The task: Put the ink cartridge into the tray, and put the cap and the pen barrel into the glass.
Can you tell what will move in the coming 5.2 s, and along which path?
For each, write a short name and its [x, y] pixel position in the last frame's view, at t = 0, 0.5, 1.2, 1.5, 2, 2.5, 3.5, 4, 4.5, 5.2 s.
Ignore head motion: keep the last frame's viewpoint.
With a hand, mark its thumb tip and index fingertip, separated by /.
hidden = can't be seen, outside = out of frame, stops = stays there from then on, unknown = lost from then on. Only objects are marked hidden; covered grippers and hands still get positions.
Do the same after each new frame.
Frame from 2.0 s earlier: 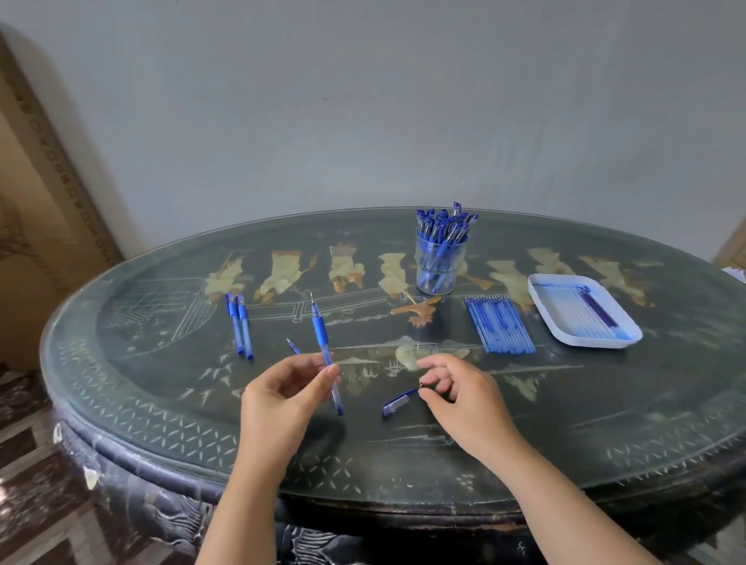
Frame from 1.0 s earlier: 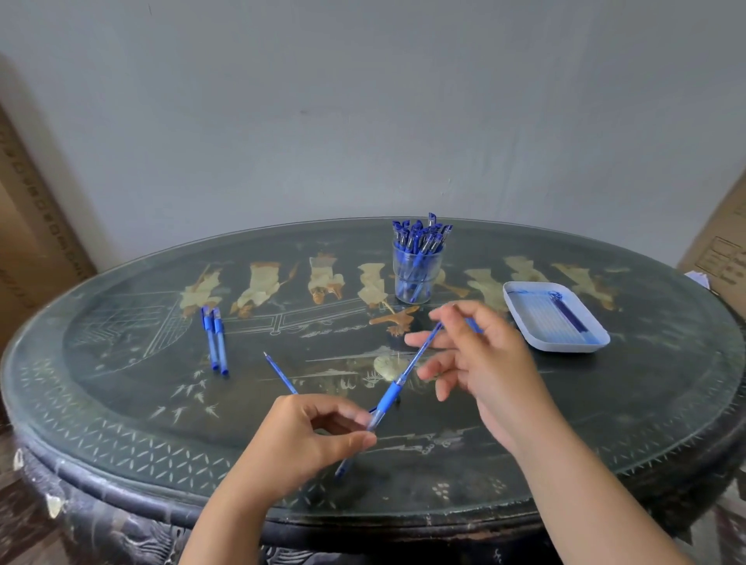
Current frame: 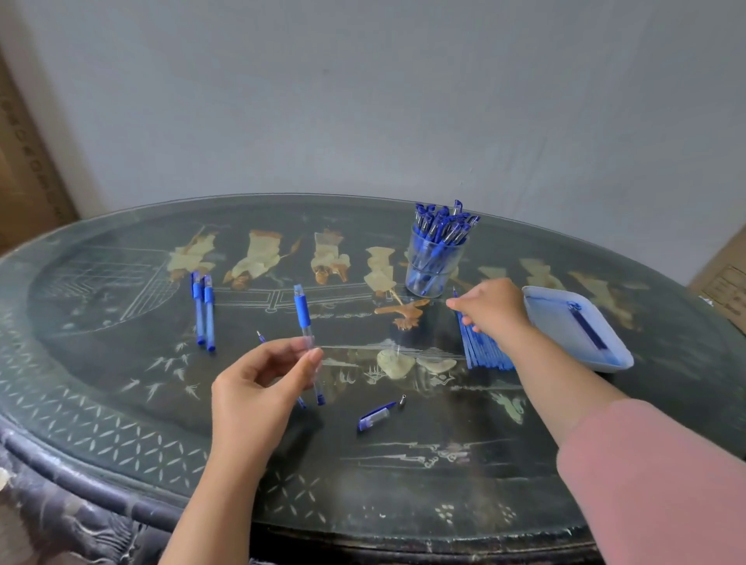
clear pen barrel with blue grip: [309, 344] [314, 345] [315, 345] [316, 346] [319, 347] [321, 349] [331, 354] [331, 354] [328, 353] [338, 358]
small metal pen tip: [402, 401] [402, 401] [402, 401] [402, 401] [402, 401] [402, 401] [402, 401] [402, 401] [402, 401] [357, 278]
dark blue ink cartridge: [585, 327] [585, 327] [585, 327] [585, 327] [582, 321] [575, 323] [375, 244] [351, 254] [330, 345] [339, 350]
left hand: [316, 356]/[310, 345] [322, 358]/[318, 347] [323, 359]/[317, 348] [324, 360]/[318, 350] [325, 360]/[320, 351] [326, 364]/[322, 354] [335, 375]/[333, 358] [336, 374]/[333, 358] [334, 371]/[330, 356] [340, 378]/[338, 364]
right hand: [449, 301]/[456, 313] [445, 307]/[461, 314] [456, 314]/[465, 324] [469, 305]/[477, 320] [609, 340]/[613, 340] [597, 338]/[600, 337] [366, 260]/[357, 252] [342, 285]/[336, 286] [399, 419]/[401, 400] [355, 289]/[357, 284]

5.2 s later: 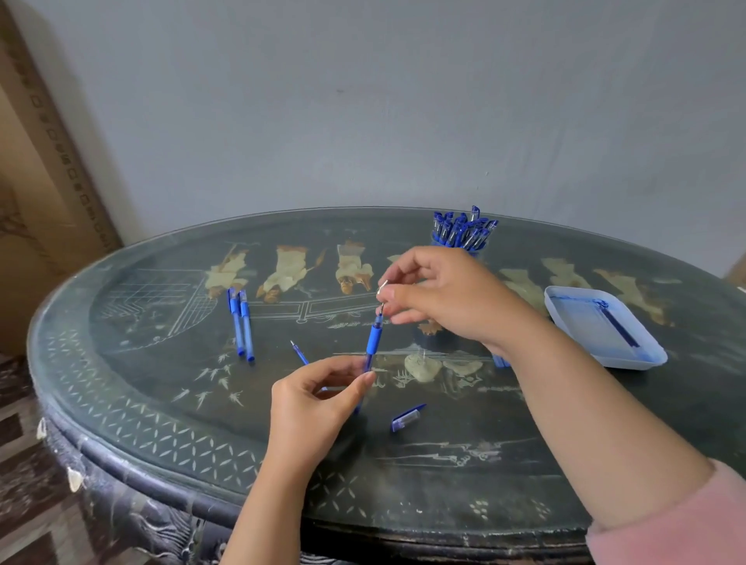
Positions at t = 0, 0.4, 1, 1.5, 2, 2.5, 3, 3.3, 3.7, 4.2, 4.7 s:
blue pen cap: [407, 418] [407, 418] [407, 418] [407, 418] [407, 418] [407, 418] [407, 422] [409, 351] [371, 277] [362, 310] [360, 307]
small metal pen tip: [384, 287] [379, 311] [378, 308] [375, 309] [377, 309] [382, 312] [364, 304] [349, 299] hidden hidden hidden
left hand: [372, 381]/[369, 368] [371, 381]/[370, 371] [370, 380]/[368, 367] [370, 379]/[366, 366] [370, 378]/[366, 366] [370, 380]/[368, 370] [367, 374]/[362, 358] [357, 372]/[359, 357] [363, 374]/[366, 360] [358, 379]/[367, 367] [357, 375]/[364, 364]
right hand: [383, 297]/[383, 292] [373, 320]/[379, 318] [368, 319]/[361, 306] [356, 318]/[370, 305] [365, 317]/[368, 316] [363, 318]/[385, 323] [399, 440]/[391, 417] [402, 367]/[400, 343] [355, 286]/[369, 274] [344, 320]/[363, 308] [341, 315]/[360, 313]

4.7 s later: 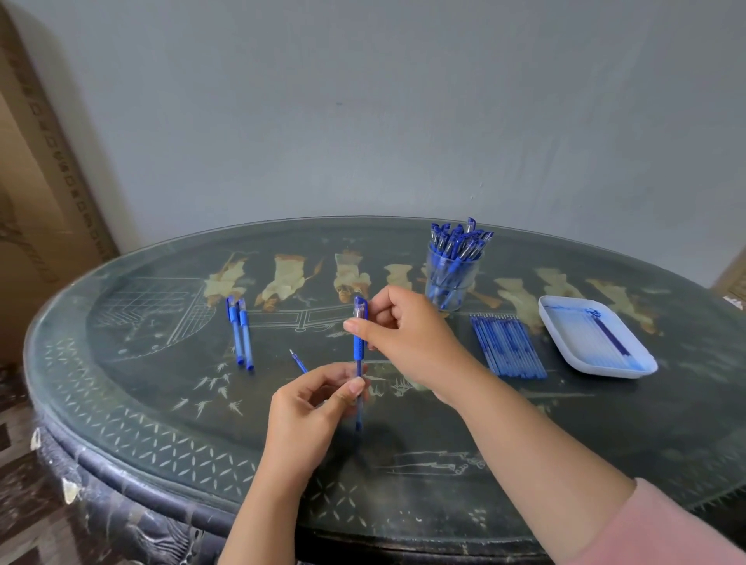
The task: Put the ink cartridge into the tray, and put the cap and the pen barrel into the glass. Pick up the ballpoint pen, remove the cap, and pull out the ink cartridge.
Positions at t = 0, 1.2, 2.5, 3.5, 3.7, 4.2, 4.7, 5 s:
clear pen barrel with blue grip: [359, 369] [458, 262] hidden hidden hidden hidden hidden hidden
blue pen cap: [360, 317] [471, 227] hidden hidden hidden hidden hidden hidden
clear pen barrel with blue grip: [246, 335] [246, 335] [242, 331] [455, 404] [470, 417] [475, 427] [500, 400] [491, 405]
blue pen cap: [242, 311] [242, 311] [227, 309] [416, 406] [438, 417] [455, 430] [443, 422] [437, 417]
small metal pen tip: hidden hidden hidden hidden hidden hidden [446, 383] [436, 394]
left hand: [357, 384]/[364, 373] [266, 348]/[278, 338] [172, 357]/[183, 347] [407, 409]/[417, 398] [436, 420]/[437, 407] [434, 415]/[428, 452] [415, 412]/[409, 410] [417, 418]/[406, 404]
right hand: [342, 325]/[361, 322] [472, 223]/[470, 227] [244, 335]/[257, 345] [462, 410]/[459, 409] [456, 415]/[441, 404] [453, 422]/[443, 416] [485, 397]/[471, 382] [472, 405]/[461, 386]

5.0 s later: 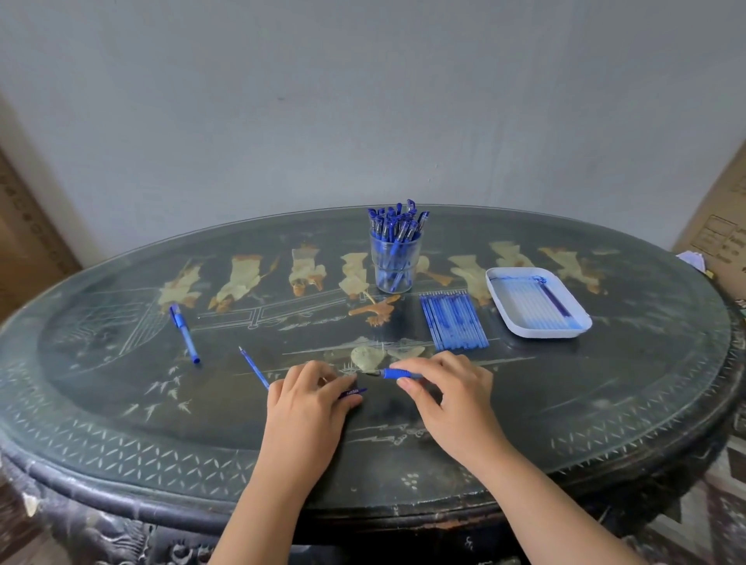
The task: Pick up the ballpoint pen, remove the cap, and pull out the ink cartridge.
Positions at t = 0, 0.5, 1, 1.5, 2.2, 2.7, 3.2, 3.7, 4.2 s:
clear pen barrel with blue grip: [420, 376] [404, 387] [404, 385] [407, 383] [411, 377] [416, 375] [422, 372] [430, 365] [432, 365]
blue pen cap: [353, 393] [350, 410] stops
small metal pen tip: [372, 373] [358, 391] [357, 387] [356, 383] [342, 377] [331, 373] [311, 365] hidden hidden
light blue ink cartridge: hidden hidden hidden hidden [360, 377] [359, 374] [364, 368] [374, 354] [380, 343]
left hand: [355, 397]/[351, 385] [354, 390]/[353, 394] [363, 385]/[363, 380] [364, 398]/[358, 374] [334, 381]/[339, 381] [327, 373]/[331, 371] [301, 368]/[298, 368] [327, 405]/[337, 394] [333, 385]/[338, 373]
right hand: [405, 379]/[397, 362] [394, 389]/[384, 382] [391, 388]/[382, 379] [394, 386]/[385, 376] [399, 381]/[388, 369] [407, 378]/[388, 363] [413, 374]/[396, 361] [420, 367]/[407, 352] [416, 362]/[408, 346]

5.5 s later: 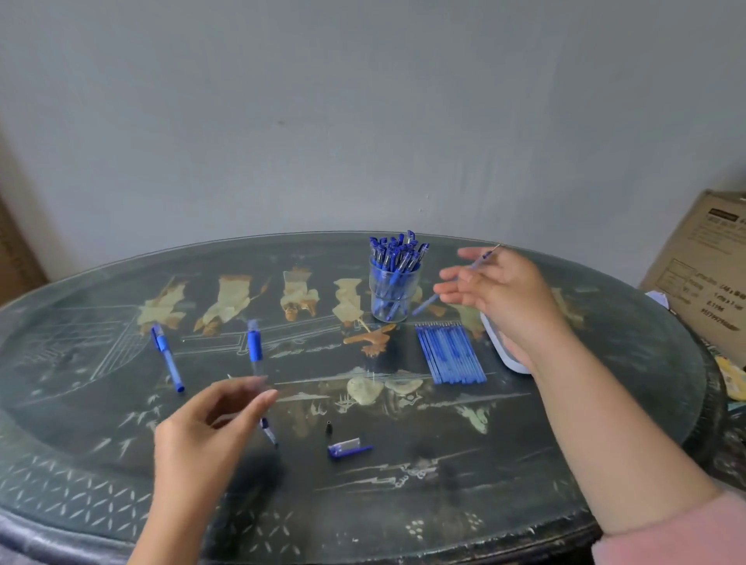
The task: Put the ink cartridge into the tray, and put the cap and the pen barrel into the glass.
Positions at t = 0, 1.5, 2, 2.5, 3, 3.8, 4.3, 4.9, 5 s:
clear pen barrel with blue grip: [259, 375] [239, 365] [245, 368] [247, 368] [248, 368] [266, 382] stops
light blue ink cartridge: [456, 281] [463, 343] [474, 352] [474, 352] [474, 352] hidden hidden hidden hidden
dark blue ink cartridge: [545, 334] [545, 334] [545, 334] [539, 330] [530, 325] [305, 273] [301, 276] [265, 376] [265, 376]
left hand: [278, 402]/[269, 388] [253, 380]/[243, 371] [258, 385]/[247, 375] [259, 388]/[250, 375] [261, 388]/[252, 376] [268, 404]/[267, 388] stops
right hand: [461, 280]/[457, 260] [450, 323]/[458, 341] [562, 351]/[557, 345] [560, 349]/[563, 347] [550, 340]/[552, 339] [286, 298]/[286, 291] [284, 302]/[283, 296] [282, 365]/[286, 352] [305, 418]/[312, 400]

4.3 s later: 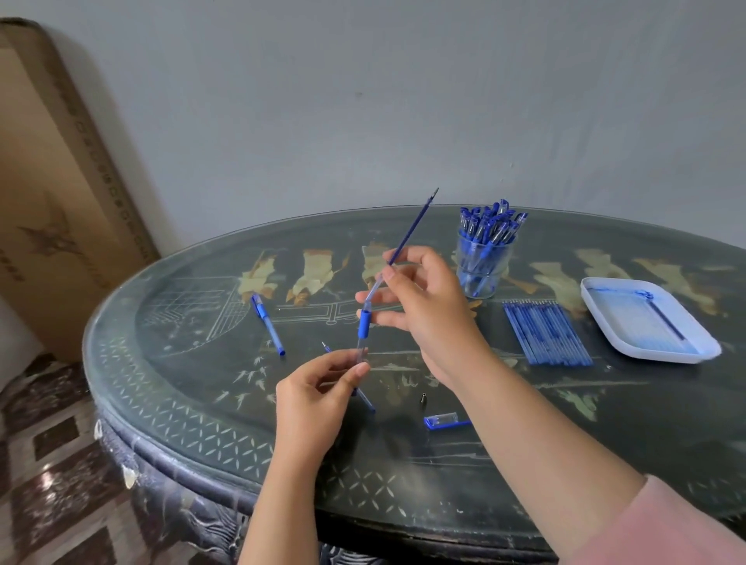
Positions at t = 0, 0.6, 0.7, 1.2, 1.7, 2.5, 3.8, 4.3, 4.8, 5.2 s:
blue pen cap: [444, 421] [444, 421] [444, 421] [444, 421] [444, 421] [444, 421] [444, 421] [438, 422] [422, 282] [393, 295]
small metal pen tip: [423, 400] [423, 400] [423, 400] [404, 292] [396, 295] [384, 303] [388, 303] [361, 293] [385, 304] [388, 310]
dark blue ink cartridge: [401, 246] [360, 345] [360, 345] [369, 348] [373, 352] hidden hidden hidden hidden hidden
left hand: [363, 370]/[363, 356] [362, 370]/[360, 355] [362, 370]/[360, 355] [369, 375]/[366, 359] [372, 378]/[374, 363] [371, 378]/[370, 361] [370, 377]/[372, 362] [359, 368]/[359, 356] [370, 376]/[370, 365] [372, 378]/[373, 368]
right hand: [385, 272]/[384, 266] [381, 334]/[383, 322] [402, 388]/[406, 371] [404, 294]/[407, 262] [394, 303]/[383, 267] [368, 313]/[391, 315] [376, 305]/[383, 313] [435, 432]/[422, 415] [415, 289]/[411, 286] [385, 296]/[382, 302]

